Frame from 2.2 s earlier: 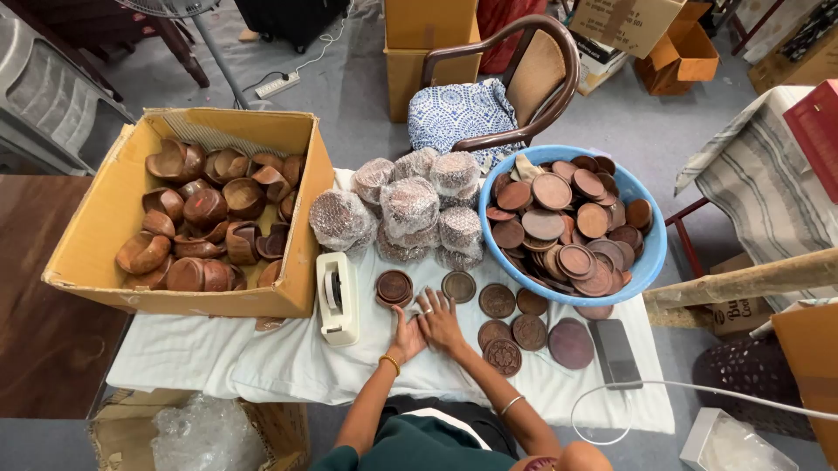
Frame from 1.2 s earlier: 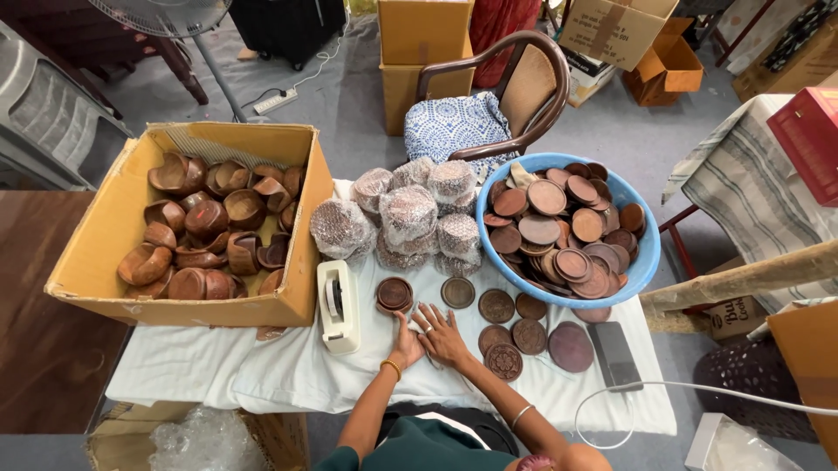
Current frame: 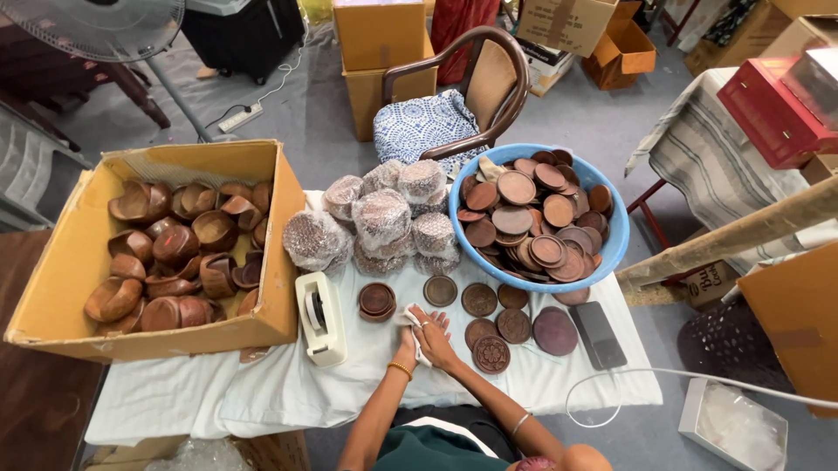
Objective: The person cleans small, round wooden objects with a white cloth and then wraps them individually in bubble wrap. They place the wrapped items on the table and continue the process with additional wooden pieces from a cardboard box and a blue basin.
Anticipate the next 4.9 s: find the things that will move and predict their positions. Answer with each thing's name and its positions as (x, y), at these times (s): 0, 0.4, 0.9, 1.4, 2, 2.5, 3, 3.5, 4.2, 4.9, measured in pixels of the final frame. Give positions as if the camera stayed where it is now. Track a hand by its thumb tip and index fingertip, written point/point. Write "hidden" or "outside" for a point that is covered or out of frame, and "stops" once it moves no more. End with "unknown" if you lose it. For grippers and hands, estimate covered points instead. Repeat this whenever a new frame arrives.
white cloth: (415, 330) (398, 344) (410, 338) (412, 336) (426, 323) (411, 330) (408, 341) (401, 346) (409, 340) (406, 339)
left hand: (411, 307)/(437, 311) (393, 308)/(422, 306) (394, 310)/(425, 312) (401, 307)/(423, 305) (398, 309)/(426, 306) (397, 306)/(419, 304) (387, 311)/(419, 309) (382, 313)/(421, 310) (384, 312)/(426, 312) (382, 315)/(409, 313)
right hand: (415, 329)/(411, 307) (403, 353)/(398, 329) (414, 340)/(414, 314) (420, 339)/(413, 312) (430, 332)/(426, 307) (405, 330)/(409, 304) (405, 342)/(402, 317) (402, 354)/(397, 328) (410, 331)/(406, 311) (402, 329)/(406, 305)

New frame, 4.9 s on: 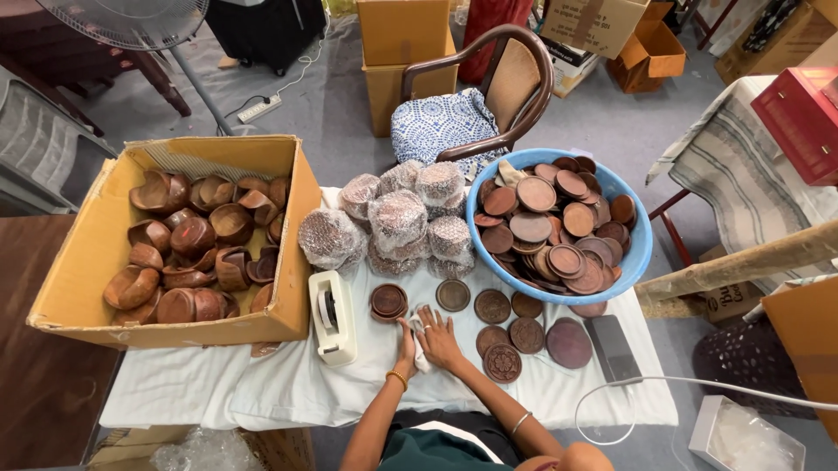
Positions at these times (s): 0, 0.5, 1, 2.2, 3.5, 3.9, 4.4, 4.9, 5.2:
white cloth: (420, 343) (422, 347) (429, 349) (424, 344) (417, 339) (435, 330) (426, 332) (417, 332) (425, 337)
left hand: (397, 317)/(424, 316) (399, 317)/(426, 317) (394, 317)/(431, 313) (408, 306)/(433, 300) (397, 307)/(431, 307) (398, 311)/(434, 308) (392, 307)/(429, 302) (393, 313)/(413, 308) (390, 313)/(424, 308)
right hand: (417, 333)/(421, 308) (422, 337)/(425, 314) (430, 341)/(428, 320) (420, 336)/(420, 312) (415, 347)/(411, 323) (430, 331)/(434, 308) (419, 332)/(424, 326) (417, 337)/(416, 310) (421, 331)/(425, 307)

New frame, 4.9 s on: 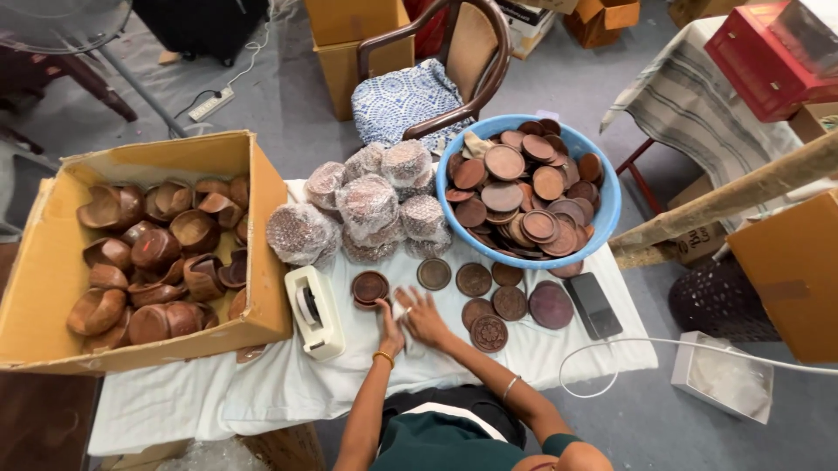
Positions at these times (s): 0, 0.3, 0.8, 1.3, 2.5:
white cloth: (401, 314) (409, 318) (409, 299) (420, 323) (428, 318)
round dark wooden coaster: hidden hidden (401, 309) (409, 305) (371, 271)
left hand: (375, 299)/(395, 291) (372, 299)/(406, 290) (376, 295)/(410, 288) (408, 292)/(409, 293) (404, 286)/(379, 265)
right hand: (401, 319)/(397, 293) (404, 313)/(406, 289) (405, 295)/(408, 274) (427, 327)/(415, 309) (434, 316)/(428, 297)

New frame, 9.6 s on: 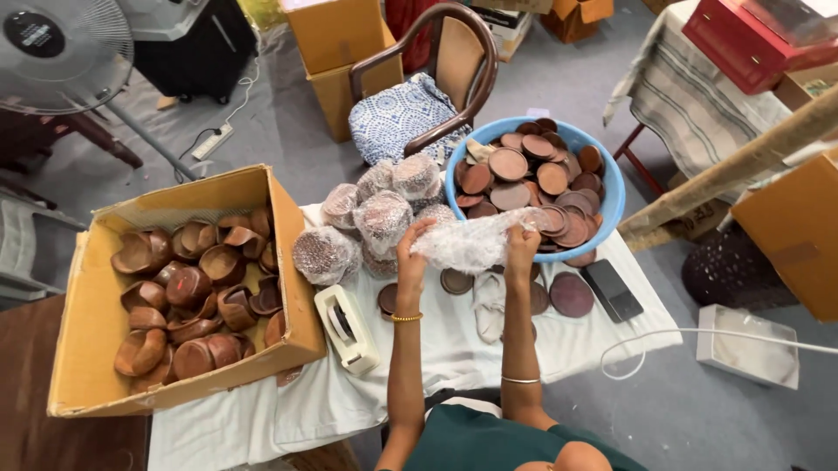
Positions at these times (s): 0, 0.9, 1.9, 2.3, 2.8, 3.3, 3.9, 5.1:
clear bubble wrap sheet: (474, 241) (437, 249) (456, 254) (456, 262) (491, 279) (496, 271) (455, 281) (440, 272)
left hand: (428, 251)/(435, 222) (395, 252)/(378, 239) (470, 275)/(458, 253) (461, 289)/(460, 281) (462, 328)/(462, 322) (443, 311)/(411, 262) (418, 272)/(421, 268) (390, 267)/(381, 265)
right hand: (515, 221)/(515, 232) (474, 229)/(475, 229) (479, 230)/(473, 236) (470, 235)/(464, 240) (513, 228)/(508, 239) (484, 224)/(487, 225) (475, 238)/(490, 233) (443, 266)/(445, 260)

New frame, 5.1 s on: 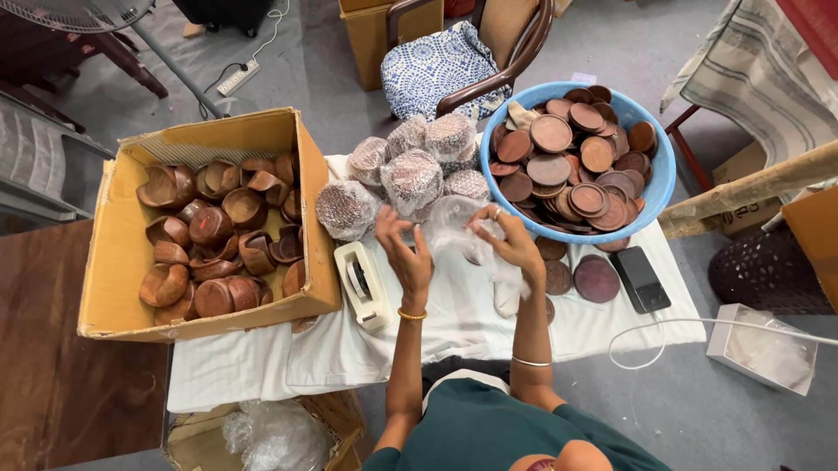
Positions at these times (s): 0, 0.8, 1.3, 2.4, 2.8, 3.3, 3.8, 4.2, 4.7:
clear bubble wrap sheet: (465, 238) (479, 246) (470, 258) (466, 264) (462, 278) (459, 278) (462, 282) (476, 274) (486, 257)
left hand: (413, 228)/(404, 224) (451, 232)/(436, 213) (436, 229)/(428, 220) (436, 232)/(435, 211) (430, 238)/(427, 213) (436, 234)/(429, 217) (443, 238)/(430, 213) (451, 253)/(454, 250) (434, 236)/(440, 234)
right hand: (469, 233)/(472, 226) (479, 218)/(477, 214) (469, 236)/(468, 227) (490, 205)/(475, 200) (460, 247)/(457, 239) (468, 252)/(461, 240) (462, 230)/(461, 240) (486, 207)/(482, 222) (500, 199)/(494, 208)

